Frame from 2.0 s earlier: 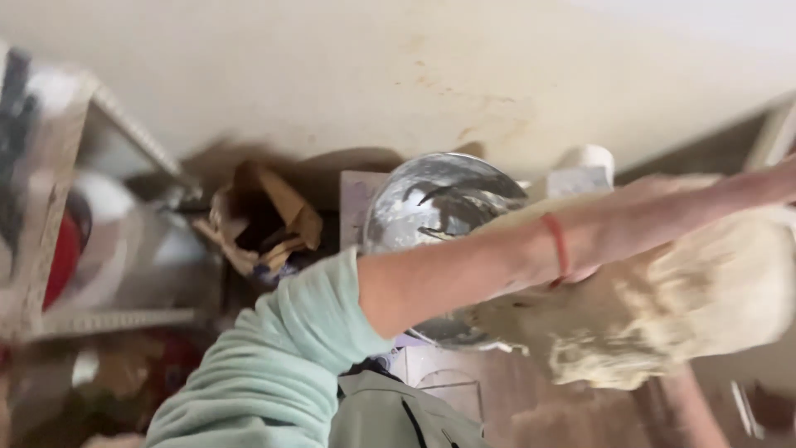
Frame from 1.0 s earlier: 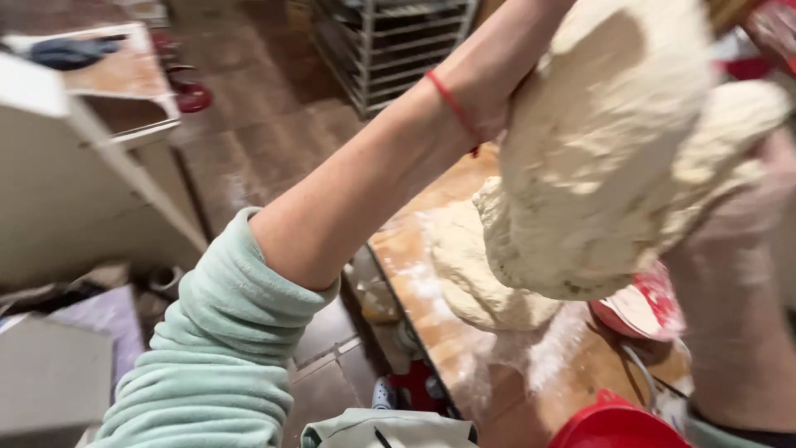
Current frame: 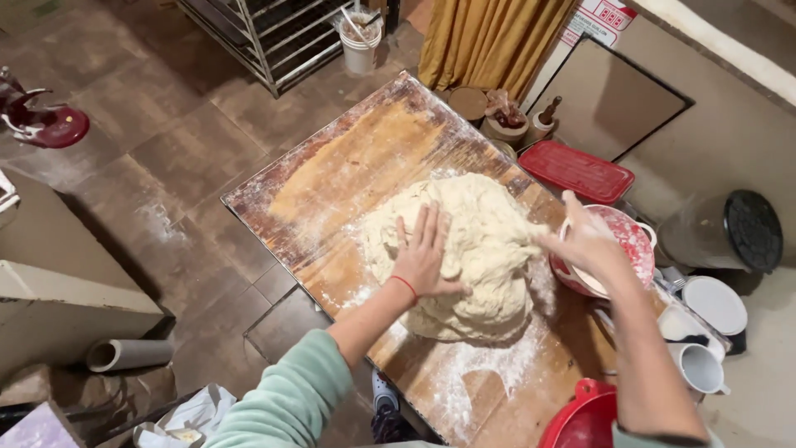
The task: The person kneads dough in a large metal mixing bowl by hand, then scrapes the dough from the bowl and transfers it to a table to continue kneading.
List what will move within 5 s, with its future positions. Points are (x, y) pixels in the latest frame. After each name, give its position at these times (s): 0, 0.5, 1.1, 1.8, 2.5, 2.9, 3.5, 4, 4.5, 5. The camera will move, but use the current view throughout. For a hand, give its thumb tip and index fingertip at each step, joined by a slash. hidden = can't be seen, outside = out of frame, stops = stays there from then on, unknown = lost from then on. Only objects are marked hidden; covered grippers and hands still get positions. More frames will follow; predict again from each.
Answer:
large mass of dough: (470, 255) (428, 259) (326, 406) hidden hidden hidden hidden hidden hidden hidden
left hand: (470, 291)/(441, 212) (457, 301)/(426, 229) outside outside outside outside outside outside outside outside
right hand: (536, 233)/(563, 195) (456, 280)/(460, 239) outside outside outside outside outside outside outside outside

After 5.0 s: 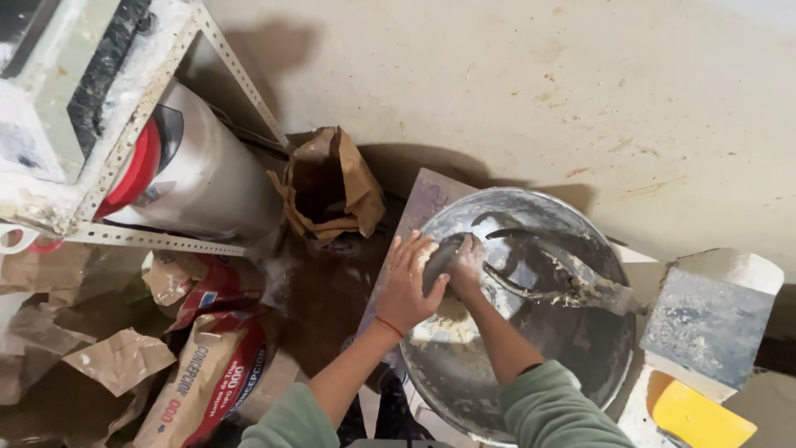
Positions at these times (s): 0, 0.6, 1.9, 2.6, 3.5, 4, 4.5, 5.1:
small lump of dough scraps: (453, 309) (453, 309) (452, 282) (446, 292) (433, 300) (452, 240) (429, 323) (465, 269)
large metal mixing bowl: (515, 311) (521, 307) (517, 315) (517, 313) (516, 310) (520, 312) (521, 317) (525, 325)
left hand: (443, 276)/(430, 244) (456, 259)/(446, 227) (455, 251)/(447, 216) (456, 248)/(446, 213) (458, 246)/(449, 211) (456, 238)/(444, 201) (478, 234)/(471, 197) (463, 313)/(459, 278)
right hand: (449, 260)/(468, 233) (458, 256)/(458, 246) (444, 286)/(459, 261) (432, 298)/(442, 278) (423, 312)/(424, 292) (440, 253)/(447, 237) (422, 334)/(416, 318) (456, 279)/(459, 262)

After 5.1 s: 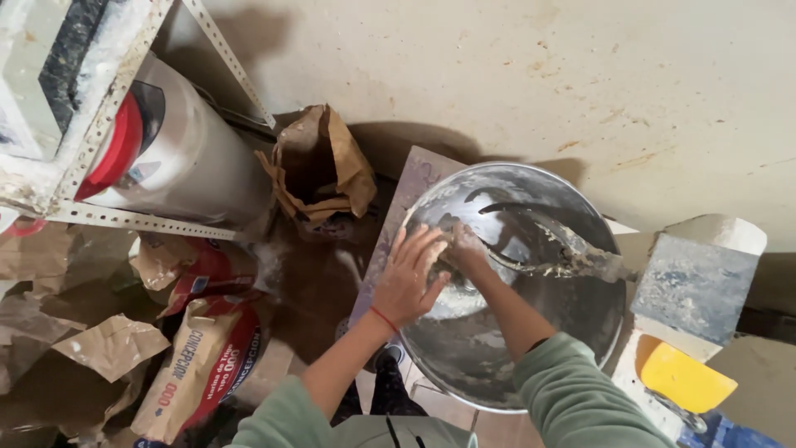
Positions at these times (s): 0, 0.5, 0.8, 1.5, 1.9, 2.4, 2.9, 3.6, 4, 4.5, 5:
small lump of dough scraps: (451, 243) (442, 282) (446, 294) (448, 230) (458, 218) (422, 294) (438, 199) (458, 176) (421, 212) (462, 185) (417, 219)
left hand: (447, 274)/(442, 240) (448, 253)/(442, 218) (449, 252)/(442, 218) (444, 209)/(434, 172) (403, 224)/(394, 200) (402, 226)/(396, 203) (397, 240)/(393, 214) (397, 240)/(391, 215) (395, 242)/(390, 218) (400, 208)/(394, 184) (400, 202)/(408, 191)
right hand: (443, 251)/(445, 234) (430, 296)/(434, 273) (447, 311)/(435, 286) (444, 248)/(445, 218) (436, 226)/(468, 211) (427, 304)/(419, 281) (449, 194)/(451, 187) (456, 178)/(462, 157) (420, 215)/(413, 199) (486, 178)/(473, 175) (413, 208)/(409, 211)

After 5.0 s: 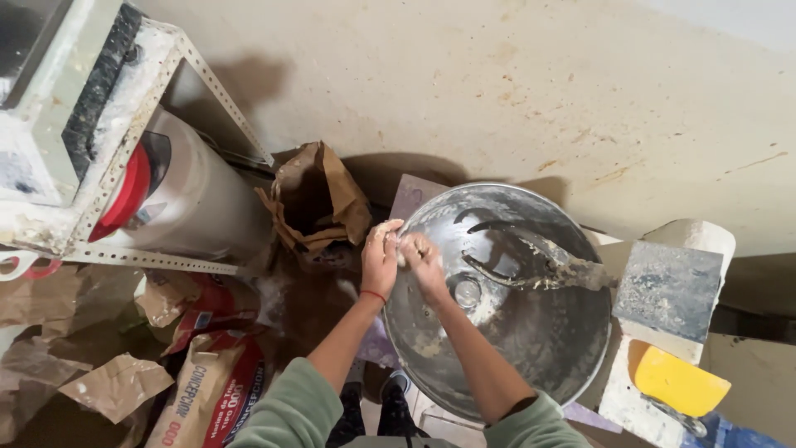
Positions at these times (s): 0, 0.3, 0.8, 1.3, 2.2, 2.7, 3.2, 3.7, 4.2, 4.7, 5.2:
small lump of dough scraps: (408, 249) (437, 217) (417, 235) (425, 220) (414, 249) (432, 255) (449, 259) (447, 276) (445, 270) (421, 287) (437, 273)
left hand: (390, 234)/(397, 223) (393, 235)/(399, 225) (396, 233)/(402, 226) (399, 234)/(405, 225) (399, 234)/(406, 224) (400, 231)/(407, 222) (405, 228)/(411, 218) (404, 229)/(410, 219) (404, 228)/(410, 218) (420, 214)/(420, 194) (427, 292)/(425, 268)
right hand: (404, 239)/(400, 242) (445, 206)/(439, 206) (429, 216)/(424, 216) (448, 206)/(442, 210) (428, 230)/(417, 228) (420, 254)/(408, 250) (434, 275)/(444, 252) (447, 283)/(455, 262) (445, 281)/(451, 256) (422, 300)/(417, 276) (429, 295)/(425, 272)

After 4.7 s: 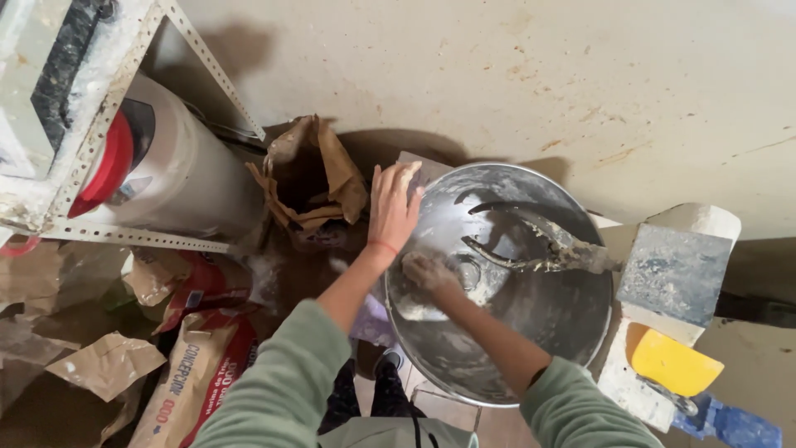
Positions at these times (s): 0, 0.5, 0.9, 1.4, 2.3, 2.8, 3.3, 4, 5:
small lump of dough scraps: (417, 266) (433, 252) (433, 272) (422, 225) (424, 252) (414, 277) (436, 213) (497, 288) (553, 315)
large metal mixing bowl: (499, 284) (493, 272) (499, 275) (501, 279) (502, 284) (502, 283) (501, 275) (516, 288) (516, 288)
left hand: (419, 192)/(420, 172) (426, 274)/(424, 249) (416, 243)/(410, 217) (405, 233)/(400, 212) (408, 230)/(405, 209) (407, 226)/(405, 205) (405, 224)/(402, 202) (515, 245)/(513, 237) (546, 241)/(546, 239)
right hand: (418, 279)/(413, 256) (426, 275)/(421, 251) (441, 308)/(426, 284) (429, 238)/(429, 217) (427, 262)/(429, 241) (411, 285)/(413, 262) (425, 222)/(448, 202) (487, 292)/(491, 282) (549, 312)/(551, 307)

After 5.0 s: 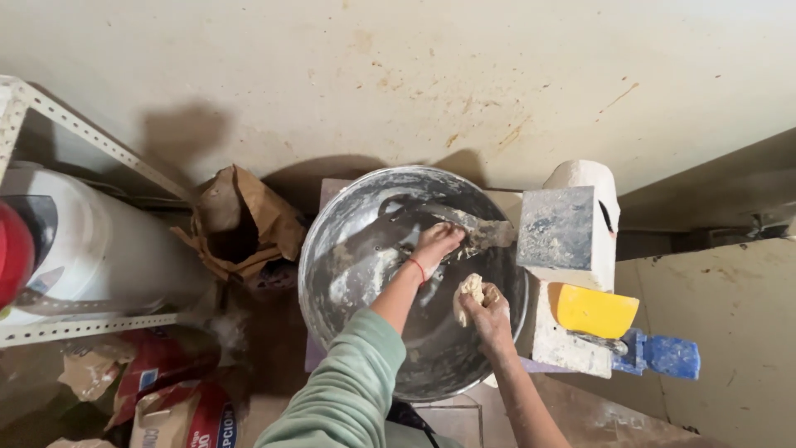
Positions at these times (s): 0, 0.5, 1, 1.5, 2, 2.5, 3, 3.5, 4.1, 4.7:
small lump of dough scraps: (469, 296) (465, 300) (466, 301) (459, 302) (468, 302) (467, 303) (466, 306) (445, 264) (400, 280) (400, 259)
left hand: (456, 230)/(456, 228) (460, 229)/(465, 226) (451, 233)/(454, 230) (474, 253)/(471, 248) (445, 259)/(444, 255) (455, 243)/(453, 245) (471, 245)/(473, 244) (441, 265)/(442, 253) (371, 248)/(400, 252) (383, 239)/(396, 248)
right hand: (464, 294)/(466, 289) (461, 300)/(463, 293) (461, 300)/(463, 294) (454, 301)/(457, 295) (462, 301)/(465, 295) (462, 303)/(465, 298) (461, 305)/(463, 298) (449, 290)/(450, 268) (432, 285)/(421, 271) (421, 269)/(433, 243)

